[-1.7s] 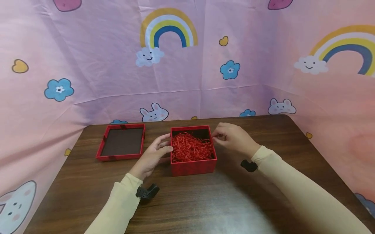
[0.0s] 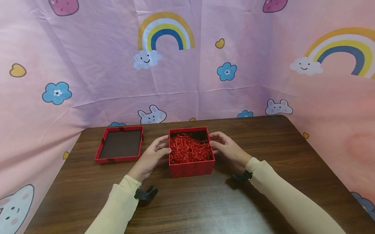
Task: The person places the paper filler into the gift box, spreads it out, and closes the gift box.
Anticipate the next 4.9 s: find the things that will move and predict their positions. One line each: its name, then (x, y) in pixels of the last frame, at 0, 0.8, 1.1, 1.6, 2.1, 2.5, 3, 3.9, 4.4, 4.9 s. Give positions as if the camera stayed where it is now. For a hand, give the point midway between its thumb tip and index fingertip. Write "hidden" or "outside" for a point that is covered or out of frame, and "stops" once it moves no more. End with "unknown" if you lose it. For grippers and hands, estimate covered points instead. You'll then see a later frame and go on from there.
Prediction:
red gift box lid with ribbon bow: (120, 144) (120, 144) (120, 144) (120, 144) (121, 141) (131, 125) (159, 112) (191, 113) (194, 109) (192, 114)
left hand: (164, 142) (114, 123) (89, 129) (97, 144) (97, 142) (106, 127) (132, 114) (162, 111) (166, 111) (161, 117)
right hand: (203, 139) (203, 139) (203, 140) (203, 140) (203, 140) (203, 140) (204, 136) (208, 116) (208, 115) (210, 119)

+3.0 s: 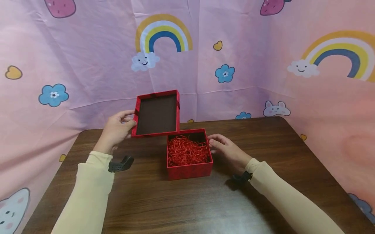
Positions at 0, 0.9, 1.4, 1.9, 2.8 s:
red gift box lid with ribbon bow: (156, 114) (189, 115) (192, 111) (190, 116) (187, 141)
left hand: (130, 116) (160, 113) (164, 113) (159, 119) (164, 155)
right hand: (203, 138) (206, 118) (207, 117) (208, 121) (202, 149)

